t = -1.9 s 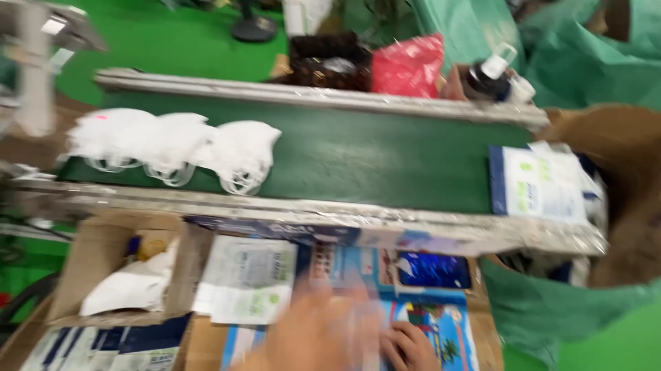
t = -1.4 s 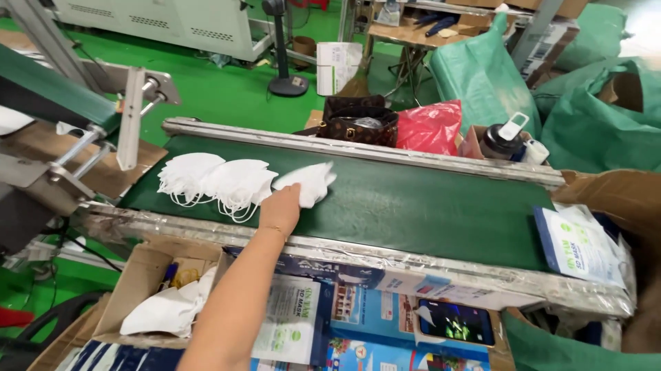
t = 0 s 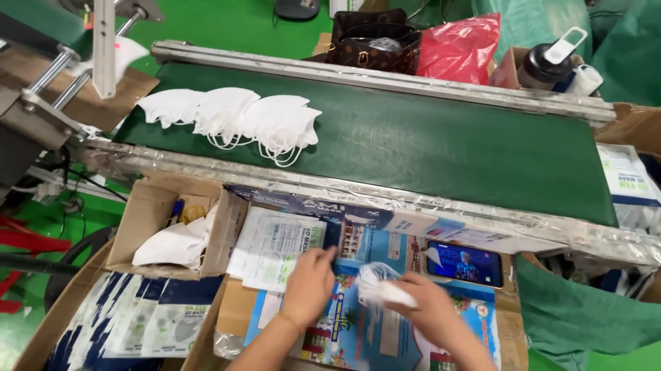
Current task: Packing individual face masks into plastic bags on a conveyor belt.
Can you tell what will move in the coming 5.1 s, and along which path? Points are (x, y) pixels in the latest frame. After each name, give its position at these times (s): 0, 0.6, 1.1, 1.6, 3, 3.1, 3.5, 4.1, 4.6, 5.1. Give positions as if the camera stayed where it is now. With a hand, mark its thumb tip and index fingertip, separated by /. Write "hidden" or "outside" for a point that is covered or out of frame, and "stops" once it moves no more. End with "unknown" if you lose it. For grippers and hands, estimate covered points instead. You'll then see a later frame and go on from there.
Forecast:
stack of white masks: (386, 291) (348, 333) (367, 281) hidden hidden hidden hidden hidden hidden hidden
stack of white masks: (281, 123) (281, 123) (281, 123) (281, 123) (284, 117) (315, 118) (381, 260) (387, 284) (404, 293) (390, 285)
white and navy mask bag: (287, 255) (290, 251) (309, 270) (336, 302) (634, 173) stops
left hand: (338, 282)/(347, 257) (330, 257)/(322, 258) (350, 284)/(342, 284) (359, 280)/(361, 281) (292, 140)/(274, 112) (298, 143)/(297, 131) (363, 280)/(361, 241) (371, 299)/(377, 250) (343, 278)/(345, 257) (347, 291)/(343, 277)
right hand: (386, 305)/(385, 288) (358, 339)/(354, 329) (367, 285)/(367, 277) (370, 318)/(368, 314) (423, 265)/(410, 257) (422, 271)/(413, 258) (401, 285)/(406, 254) (379, 294)/(387, 266) (419, 307)/(412, 288) (403, 294)/(400, 274)

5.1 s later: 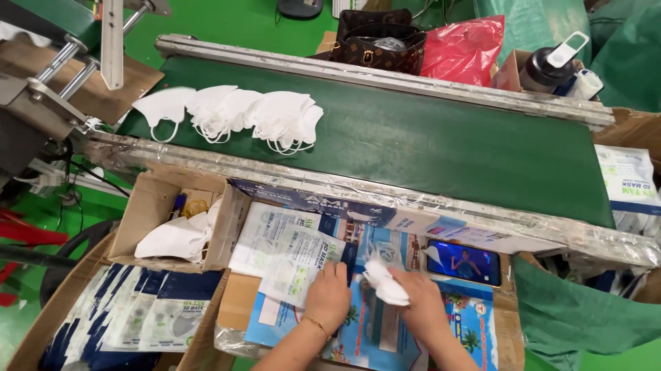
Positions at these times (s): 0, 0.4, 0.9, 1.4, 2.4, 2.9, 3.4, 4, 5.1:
stack of white masks: (385, 281) (357, 297) (383, 278) hidden hidden hidden hidden hidden hidden
stack of white masks: (284, 117) (284, 117) (284, 117) (284, 117) (284, 117) (281, 111) (359, 190) (376, 281) (411, 285)
white and navy mask bag: (306, 267) (322, 259) (335, 281) (348, 328) (349, 312) (629, 179) stops
white and navy mask bag: (263, 235) (263, 235) (263, 235) (263, 235) (263, 235) (263, 235) (263, 235) (263, 235) (274, 247)
left hand: (342, 287)/(338, 273) (348, 281)/(339, 284) (357, 282)/(352, 279) (364, 296)/(355, 286) (356, 290)/(354, 284) (325, 157)/(308, 121) (333, 195)/(342, 181) (363, 295)/(370, 256) (318, 255)/(315, 245)
right hand: (398, 291)/(396, 272) (372, 306)/(370, 286) (372, 302)/(368, 291) (381, 324)/(370, 318) (376, 302)/(381, 301) (435, 257)/(425, 247) (405, 266)/(405, 241) (369, 296)/(391, 250) (424, 295)/(413, 278)

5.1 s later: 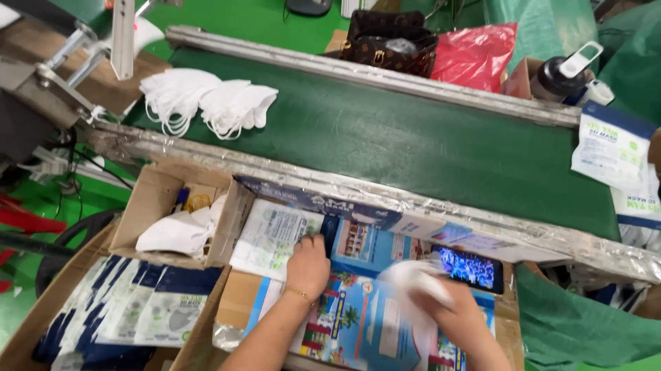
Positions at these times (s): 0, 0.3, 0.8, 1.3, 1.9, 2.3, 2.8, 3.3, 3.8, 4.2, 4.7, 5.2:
stack of white masks: (415, 288) (398, 289) (381, 282) (377, 286) hidden hidden hidden hidden hidden hidden hidden hidden
stack of white masks: (238, 105) (238, 105) (238, 105) (238, 105) (238, 105) (238, 105) (293, 118) (371, 212) (372, 286) (379, 292) (424, 292) (359, 315)
white and navy mask bag: (282, 241) (283, 245) (346, 242) (354, 314) (356, 320) (354, 332) (583, 174) stops
left hand: (321, 253)/(318, 243) (321, 245)/(311, 247) (355, 284)/(351, 278) (362, 287)/(355, 258) (368, 303)/(362, 294) (363, 294)/(350, 291) (336, 151)/(312, 107) (347, 225)/(355, 211) (357, 307)/(370, 251) (355, 288)/(368, 259) (325, 262)/(324, 246) (328, 252)/(320, 250)
right hand: (427, 298)/(416, 281) (398, 296)/(396, 288) (372, 285)/(374, 272) (372, 309)/(369, 292) (383, 306)/(373, 278) (382, 302)/(384, 300) (461, 261)/(437, 247) (411, 272)/(409, 243) (368, 302)/(377, 267) (369, 301)/(371, 276) (434, 298)/(424, 287) (368, 311)/(365, 297)

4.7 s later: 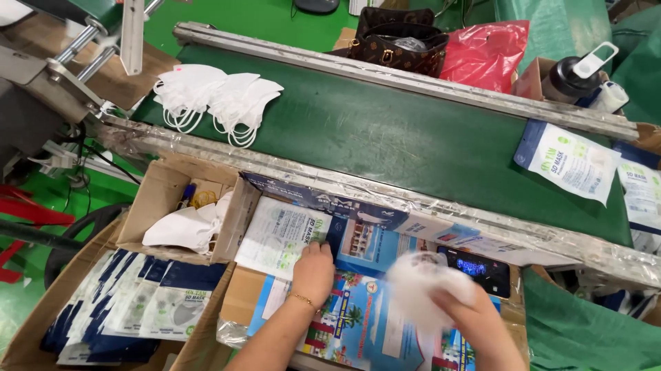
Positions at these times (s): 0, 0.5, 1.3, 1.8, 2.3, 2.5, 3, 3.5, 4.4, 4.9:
stack of white masks: (427, 289) (361, 311) (375, 277) hidden hidden hidden hidden hidden hidden hidden
stack of white masks: (243, 101) (243, 101) (243, 101) (243, 101) (243, 101) (243, 101) (302, 111) (381, 244) (392, 288) (499, 316)
white and navy mask bag: (289, 237) (294, 240) (348, 301) (364, 310) (353, 314) (355, 315) (520, 186) stops
left hand: (327, 261)/(326, 245) (330, 250)/(322, 248) (356, 269)/(350, 257) (368, 300)/(363, 283) (361, 293)/(356, 291) (357, 279)/(353, 275) (312, 138)/(292, 97) (360, 249)/(365, 226) (346, 276)/(355, 248) (325, 248)/(319, 238)
right hand: (435, 297)/(426, 286) (369, 310)/(366, 295) (371, 298)/(370, 284) (378, 311)/(375, 306) (378, 300)/(379, 297) (392, 301)/(396, 300) (396, 281)/(396, 273) (419, 261)/(409, 237) (395, 301)/(392, 283) (440, 274)/(439, 271)

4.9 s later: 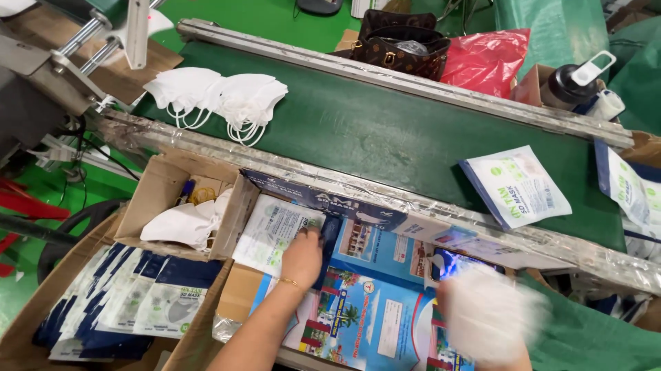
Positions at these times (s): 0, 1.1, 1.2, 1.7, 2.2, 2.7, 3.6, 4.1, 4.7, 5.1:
stack of white masks: (491, 312) (396, 343) (389, 310) (382, 281) (421, 256) (364, 318) (396, 276) hidden hidden hidden
white and navy mask bag: (284, 236) (304, 252) (304, 249) (313, 250) (311, 251) (322, 249) (368, 308) (355, 324) (366, 330) (370, 322)
left hand: (321, 247)/(315, 236) (346, 255)/(338, 257) (346, 256)/(338, 259) (351, 256)/(347, 246) (352, 276)/(357, 264) (356, 271)/(348, 269) (370, 275)/(367, 256) (364, 309)/(358, 289) (376, 306)/(359, 298) (366, 302)/(359, 295)
right hand: (434, 273)/(433, 270) (398, 310)/(391, 301) (394, 310)/(392, 299) (388, 287)/(392, 278) (427, 265)/(425, 259) (381, 307)/(377, 291) (380, 301)/(380, 274) (370, 327)/(365, 318) (378, 301)/(380, 282) (380, 299)/(382, 295)

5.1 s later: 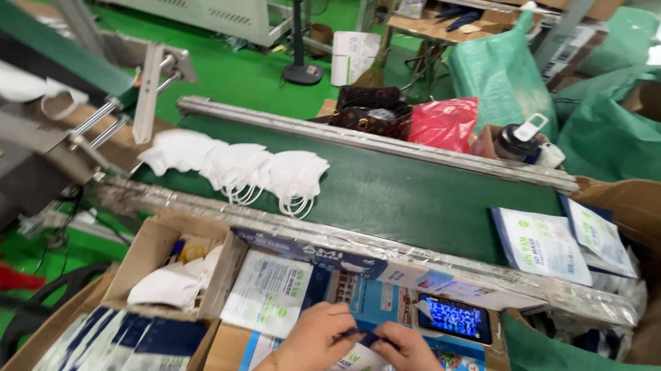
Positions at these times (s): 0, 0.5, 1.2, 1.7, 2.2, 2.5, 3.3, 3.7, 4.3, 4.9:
stack of white masks: (294, 175) (290, 168) (371, 308) (370, 317) (400, 357) (406, 327) (373, 322) (375, 324) hidden hidden
white and navy mask bag: (356, 352) (528, 193) stops
white and navy mask bag: (275, 294) (275, 294) (275, 294) (275, 294) (280, 282) (276, 291) (334, 280) (351, 326) (350, 349) (351, 355)
left hand: (359, 343)/(352, 337) (323, 201)/(312, 162) (353, 309)/(344, 262) (358, 331)/(368, 285) (319, 306)/(323, 283) (310, 302)/(309, 291) (347, 316)/(340, 316) (355, 319)/(351, 303) (358, 352)/(357, 329) (353, 314)/(349, 310)
right hand: (377, 344)/(379, 339) (453, 292)/(445, 284) (386, 326)/(403, 289) (361, 342)/(375, 305) (407, 356)/(397, 336) (410, 336)/(411, 333) (369, 324)/(372, 316) (369, 347)/(364, 335) (371, 363)/(364, 346) (390, 344)/(391, 343)

